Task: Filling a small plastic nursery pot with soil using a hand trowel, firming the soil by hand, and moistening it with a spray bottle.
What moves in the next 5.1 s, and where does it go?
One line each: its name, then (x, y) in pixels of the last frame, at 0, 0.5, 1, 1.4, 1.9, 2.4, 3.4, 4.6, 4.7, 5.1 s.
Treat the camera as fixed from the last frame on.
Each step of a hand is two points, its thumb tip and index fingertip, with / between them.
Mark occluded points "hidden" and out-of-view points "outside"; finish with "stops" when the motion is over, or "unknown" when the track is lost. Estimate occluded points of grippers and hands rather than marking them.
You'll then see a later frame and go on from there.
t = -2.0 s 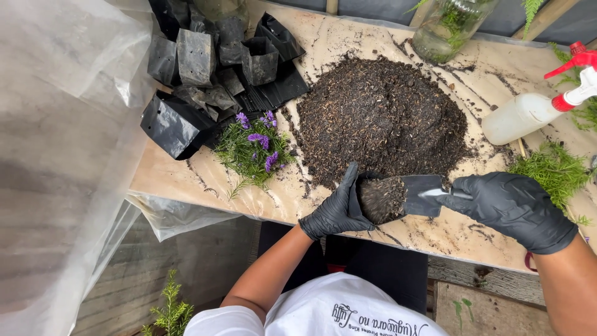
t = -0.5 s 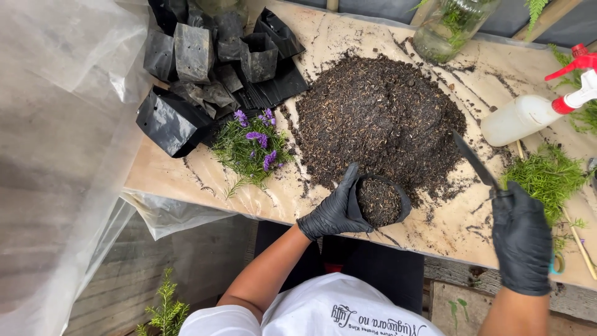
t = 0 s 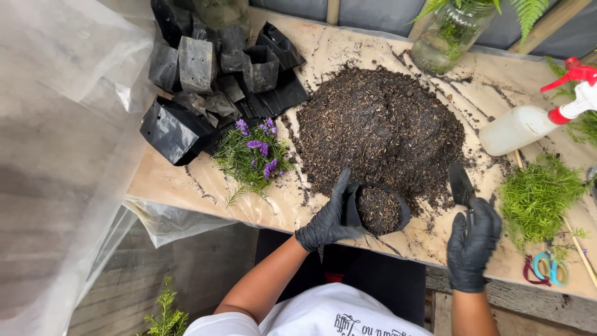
black hand trowel: (466, 202) (469, 202) (469, 202) (469, 202) (469, 202) (467, 202) (464, 214) (455, 197) (444, 200) (424, 200)
left hand: (356, 232)/(347, 171) (338, 185)/(347, 167) (365, 238)/(352, 166) (370, 235)/(351, 158) (370, 237)/(350, 161) (367, 235)/(346, 169) stops
right hand: (461, 213)/(469, 199) (418, 201)/(388, 173) (369, 229)/(407, 179) (366, 235)/(408, 173) (378, 237)/(411, 172) (457, 213)/(475, 197) (471, 221)/(471, 238) (483, 216)/(461, 199) (462, 208)/(453, 208) (433, 202)/(453, 210)

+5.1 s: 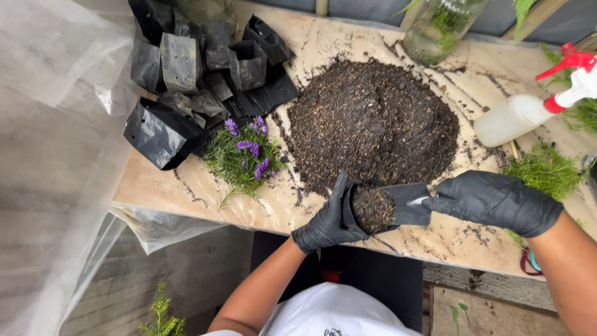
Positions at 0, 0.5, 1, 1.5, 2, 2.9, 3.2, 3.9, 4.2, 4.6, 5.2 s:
black hand trowel: (420, 203) (423, 193) (426, 202) (488, 176) (457, 193) stops
left hand: (366, 237)/(341, 173) (366, 241)/(342, 174) (365, 239)/(343, 174) (364, 239)/(342, 175) (343, 216)/(342, 168) (366, 241)/(355, 165) (364, 243)/(354, 167) (350, 222)/(336, 163) (368, 243)/(347, 172) (370, 238)/(348, 172) (371, 236)/(347, 171)
right hand: (428, 204)/(450, 212) (438, 203)/(463, 195) (440, 213)/(446, 190) (480, 199)/(498, 175) (429, 207)/(436, 179) (372, 241)/(407, 180) (367, 240)/(403, 176) (440, 214)/(418, 171) (394, 235)/(374, 209) (386, 236)/(371, 209) (383, 235)/(370, 212)

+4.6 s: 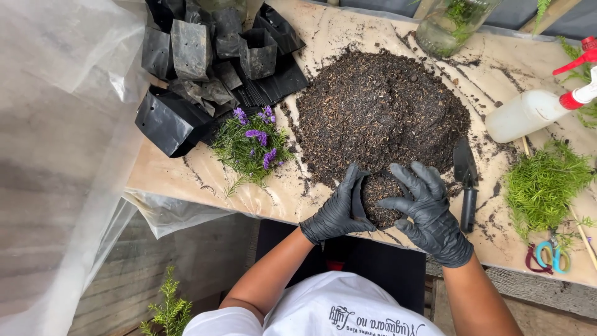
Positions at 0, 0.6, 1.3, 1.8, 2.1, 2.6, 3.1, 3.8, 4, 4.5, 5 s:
white spray bottle with red trigger: (539, 109) (539, 109) (539, 109) (540, 111) (534, 109) (554, 184) (480, 252) (462, 238) (460, 236) (473, 220) (478, 225)
right hand: (393, 227)/(378, 200) (390, 226)/(377, 203) (427, 206)/(411, 188) (553, 84)/(595, 56) (542, 87)/(568, 54) (553, 157)/(543, 168) (433, 233)/(419, 211) (416, 227)/(402, 200) (414, 222)/(403, 194) (422, 206)/(412, 179) (434, 215)/(424, 187)

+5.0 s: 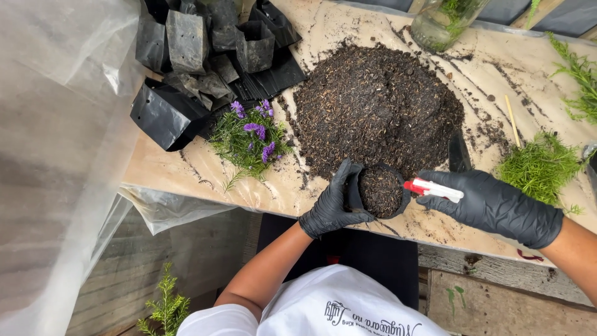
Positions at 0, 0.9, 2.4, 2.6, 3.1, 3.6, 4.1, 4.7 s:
white spray bottle with red trigger: (471, 211) (450, 214) (461, 214) (460, 225) (475, 202) (488, 219) (528, 205) (524, 120)
right hand: (428, 203)/(419, 176) (406, 210)/(392, 176) (417, 208)/(404, 176) (420, 223)/(401, 192) (426, 197)/(417, 165) (438, 209)/(426, 178) (557, 161)/(538, 146) (568, 82)/(585, 77)

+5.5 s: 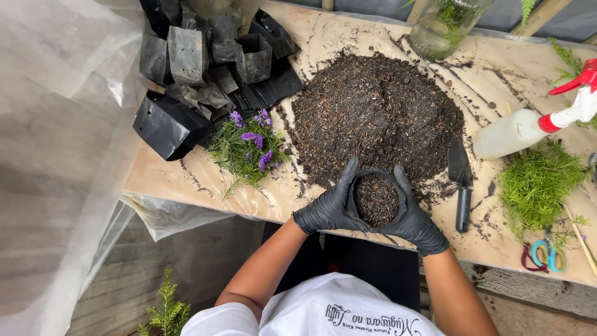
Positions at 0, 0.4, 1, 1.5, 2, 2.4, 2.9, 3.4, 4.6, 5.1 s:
white spray bottle with red trigger: (523, 128) (523, 128) (523, 128) (523, 128) (523, 128) (523, 128) (523, 128) (524, 124) (472, 243) (482, 231)
left hand: (364, 230)/(352, 157) (368, 230)/(350, 156) (372, 228)/(346, 162) (369, 227)/(342, 161) (373, 225)/(346, 161) (364, 227)/(351, 154) (367, 227)/(343, 162) stops
right hand: (365, 227)/(393, 164) (375, 235)/(398, 169) (394, 216)/(376, 185) (405, 223)/(377, 194) (403, 217)/(401, 167) (376, 225)/(398, 167) (452, 196)/(451, 192) (537, 101)/outside (426, 227)/(407, 197) (436, 212)/(420, 180)

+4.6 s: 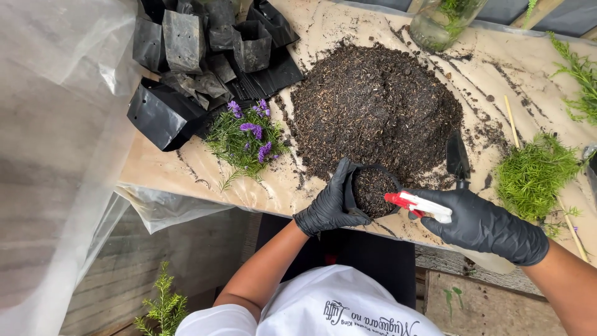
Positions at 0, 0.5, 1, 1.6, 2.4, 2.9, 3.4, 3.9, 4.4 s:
white spray bottle with red trigger: (469, 235) (480, 224) (489, 241) (486, 229) (561, 140) (521, 100) stops
left hand: (365, 221)/(344, 158) (366, 222)/(344, 159) (365, 223)/(345, 159) (367, 222)/(345, 158) (367, 221)/(345, 158) (367, 220)/(344, 156) (365, 221)/(344, 159) (363, 222)/(341, 162) (345, 220)/(338, 162)
right hand: (423, 220)/(406, 190) (434, 205)/(419, 173) (441, 223)/(422, 193) (433, 208)/(418, 177) (586, 99)/outside (548, 65)/outside unknown

